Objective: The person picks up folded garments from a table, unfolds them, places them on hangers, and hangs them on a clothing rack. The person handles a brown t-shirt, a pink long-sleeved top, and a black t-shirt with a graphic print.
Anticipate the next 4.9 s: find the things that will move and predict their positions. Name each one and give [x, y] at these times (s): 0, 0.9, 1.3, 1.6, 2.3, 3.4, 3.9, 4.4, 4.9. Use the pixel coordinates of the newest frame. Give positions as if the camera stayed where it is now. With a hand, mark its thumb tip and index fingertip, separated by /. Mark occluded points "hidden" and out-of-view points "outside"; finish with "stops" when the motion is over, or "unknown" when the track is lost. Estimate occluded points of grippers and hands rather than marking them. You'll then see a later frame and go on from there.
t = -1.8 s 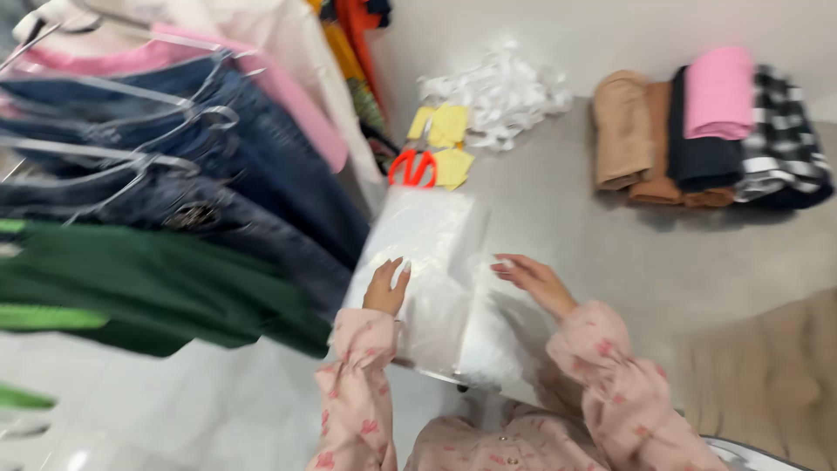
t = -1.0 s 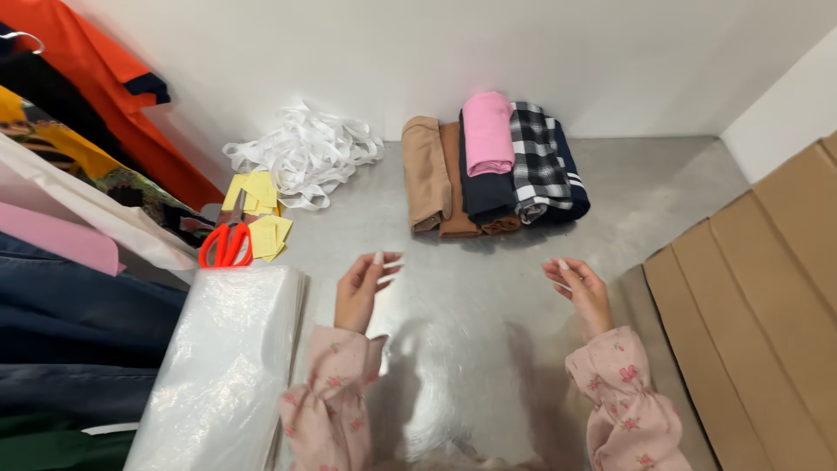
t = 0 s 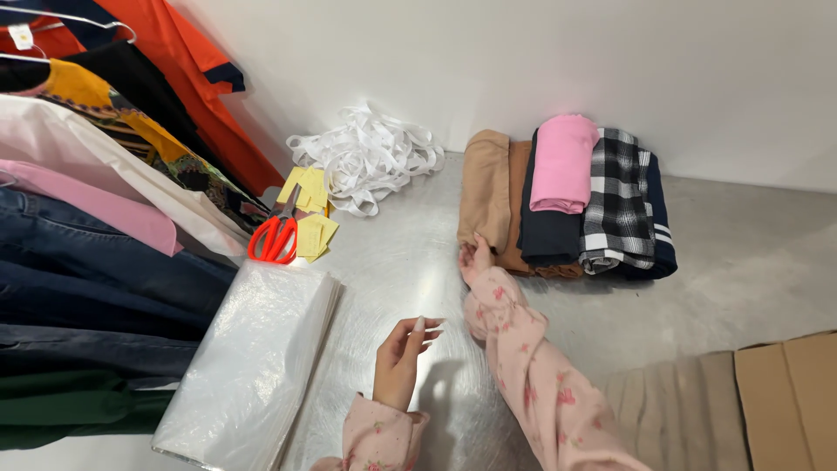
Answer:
brown t-shirt: [485, 191] [323, 406] outside outside outside outside outside outside outside
left hand: [421, 323]/[437, 328] [327, 404]/[312, 360] outside/[272, 453] outside outside outside outside outside outside
right hand: [474, 232]/[469, 240] outside/[371, 436] outside outside outside outside outside outside outside

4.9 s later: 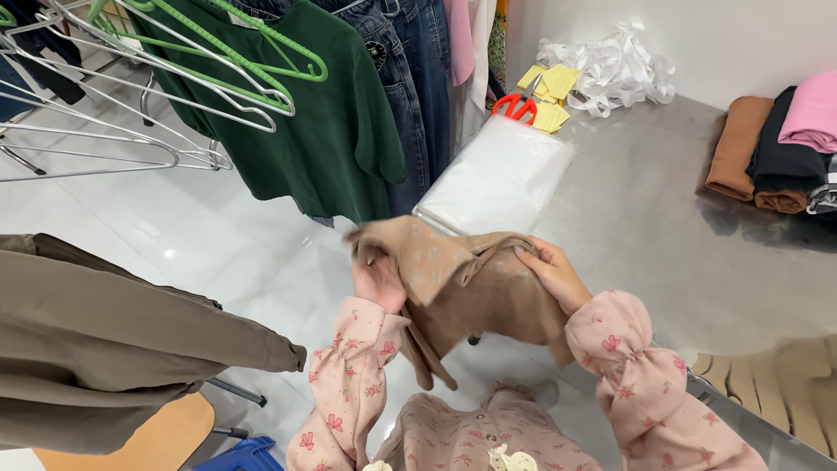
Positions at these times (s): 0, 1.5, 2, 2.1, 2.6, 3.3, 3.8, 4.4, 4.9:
brown t-shirt: [464, 285] [455, 335] [480, 320] [481, 320] [468, 308] [439, 316] [375, 337] [239, 317] [202, 293]
left hand: [364, 237]/[390, 226] [503, 316]/[481, 285] [481, 256]/[490, 253] [495, 264]/[500, 261] [404, 251]/[407, 268] [364, 302]/[338, 303] [281, 307]/[277, 311] [248, 249]/[250, 249] [180, 231]/[182, 232]
right hand: [515, 247]/[503, 242] [479, 298]/[474, 293] [490, 283]/[491, 259] [496, 294]/[493, 259] [543, 266]/[531, 261] [500, 252]/[494, 257] [428, 234]/[425, 232] [304, 88]/[294, 47] [274, 56]/[276, 64]

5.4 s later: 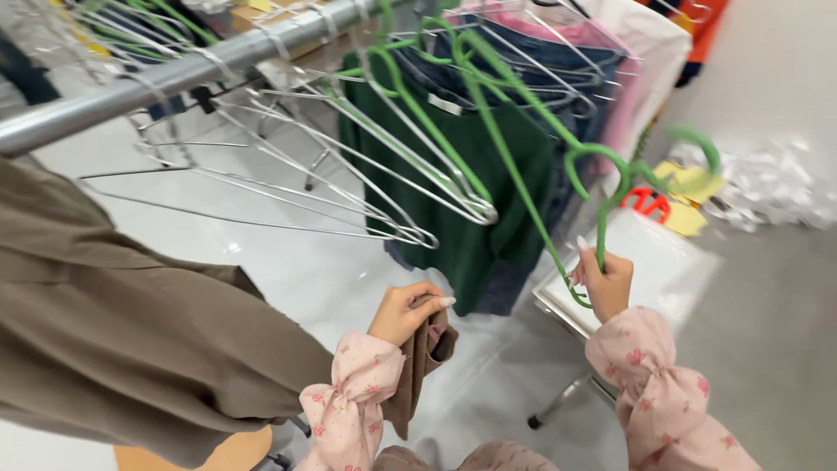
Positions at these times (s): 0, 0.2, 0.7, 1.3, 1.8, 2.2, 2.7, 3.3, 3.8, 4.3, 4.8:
brown t-shirt: [418, 364] [466, 375] [618, 420] outside [683, 462] outside outside outside outside stops
green plastic hanger: [556, 164] [635, 228] outside [832, 403] [726, 381] [754, 375] [781, 426] [790, 412] [750, 389] [746, 401] [768, 424]
left hand: [449, 301]/[446, 302] [493, 307]/[491, 308] [651, 382]/[645, 379] [692, 385]/[690, 384] [690, 366]/[690, 368] [721, 364]/[716, 375] [680, 458]/[663, 427] [630, 433]/[625, 419] [678, 382]/[674, 391] [643, 381]/[635, 391] [657, 408]/[650, 418]
right hand: [581, 246]/[581, 284] [635, 282]/[634, 278] outside/[789, 384] outside/[791, 443] [727, 393]/[715, 413] [730, 394]/[700, 425] [776, 429]/[795, 457] [786, 417]/[792, 446] [710, 431]/[690, 432] outside [799, 431]/[826, 447]

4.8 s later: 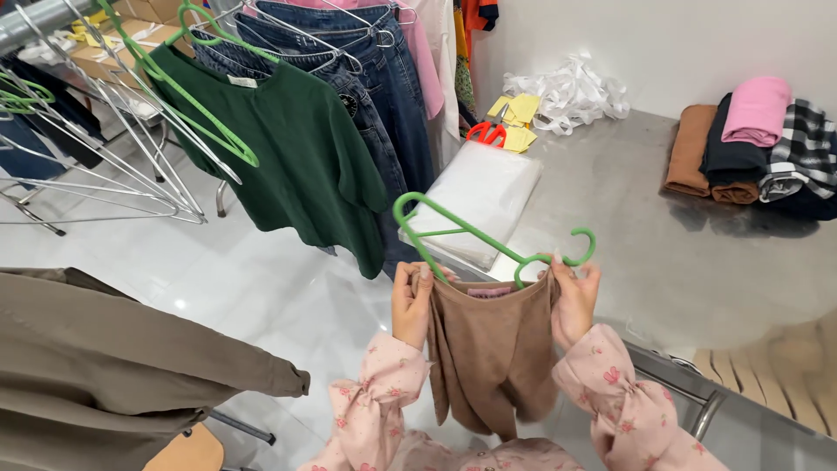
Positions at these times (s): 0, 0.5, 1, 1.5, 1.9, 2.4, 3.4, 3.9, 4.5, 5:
brown t-shirt: [490, 351] [467, 331] [464, 324] [461, 340] [459, 348] [478, 335] [431, 327] [433, 328] [426, 280] [361, 210]
green plastic hanger: [490, 249] [475, 258] [482, 262] [504, 277] [495, 280] [486, 276] [390, 258] [389, 239] [355, 172] [244, 92]
left hand: [428, 268]/[430, 279] [397, 262]/[399, 277] [393, 251]/[389, 267] [408, 267]/[405, 280] [443, 309]/[424, 305] [431, 300]/[424, 295] [339, 292]/[334, 292] [332, 269]/[328, 264] [318, 210]/[315, 200] [281, 146]/[269, 133]
right hand: [555, 259]/[578, 265] [538, 253]/[549, 253] [537, 257]/[543, 259] [532, 260]/[536, 259] [505, 262]/[530, 247] [494, 250]/[508, 245] [518, 297]/[518, 283] [475, 285]/[485, 294] [432, 224]/[429, 229] [325, 151]/[341, 137]

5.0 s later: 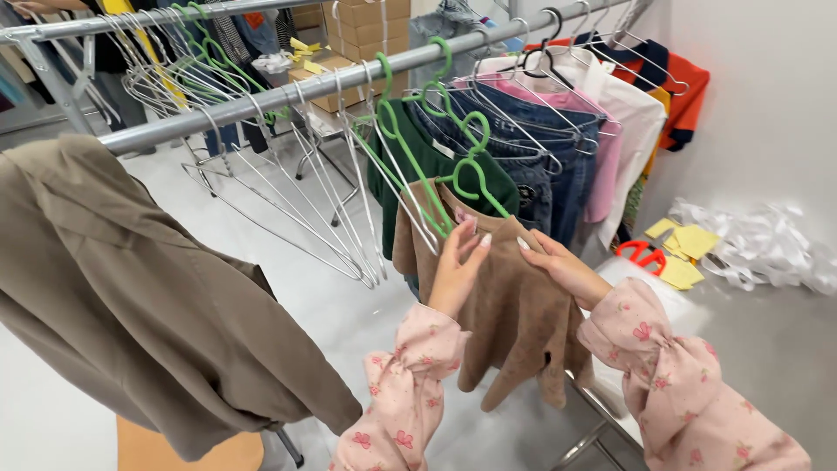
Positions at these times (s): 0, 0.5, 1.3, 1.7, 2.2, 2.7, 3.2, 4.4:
brown t-shirt: [504, 301] [435, 217] [441, 203] [441, 203] [441, 203] [441, 203] [451, 197] [461, 214]
green plastic hanger: [468, 178] [437, 98] [442, 94] [442, 94] [442, 94] [442, 94] [474, 84] [482, 76]
dark green t-shirt with hanger: [418, 164] [418, 164] [418, 164] [483, 153] [483, 140] [505, 148] [599, 232] [599, 232]
blue jeans with black patch and wire hanger: [523, 190] [523, 190] [526, 193] [530, 197] [542, 200] [539, 178] stops
left hand: [487, 239]/[472, 218] [467, 210]/[450, 193] [520, 161]/[501, 142] [520, 173]/[516, 144] [530, 157]/[534, 137] [513, 141]/[512, 118] [527, 145]/[517, 130] [524, 195]/[527, 190]
right hand: [512, 247]/[521, 232] [466, 166]/[467, 174] [517, 171]/[527, 138] [527, 143]/[524, 137] [532, 140]/[529, 130] [517, 165]/[518, 123] [532, 167]/[528, 135] [630, 213]/[629, 206]

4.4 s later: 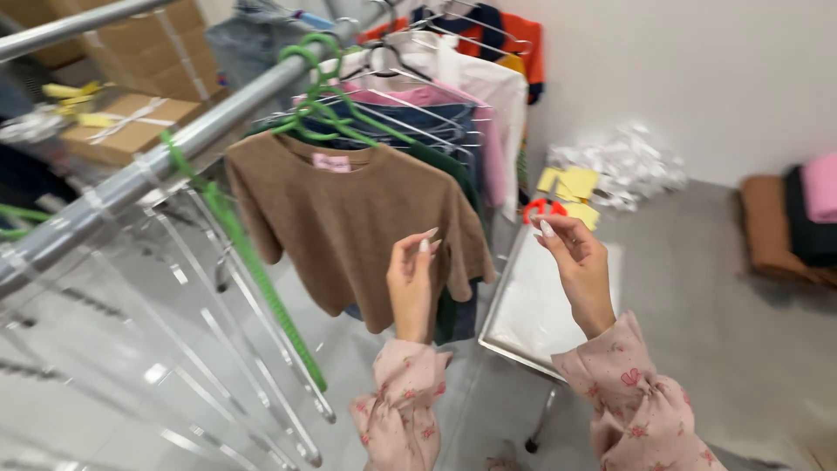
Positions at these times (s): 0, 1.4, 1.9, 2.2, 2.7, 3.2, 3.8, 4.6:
pink long-sleeved top: [821, 187] [821, 187] [821, 187] [829, 198] outside [776, 322] [781, 392] [594, 420]
left hand: [426, 245]/[427, 236] [789, 332]/[790, 330] [773, 255]/[771, 256] [756, 239]/[756, 240] [752, 242]/[745, 240] outside/[771, 305] [730, 358]/[728, 354] [522, 381]/[511, 376]
right hand: [545, 230]/[540, 219] outside outside [796, 230]/outside outside outside [836, 394]/[781, 386] [654, 366]/[617, 387]

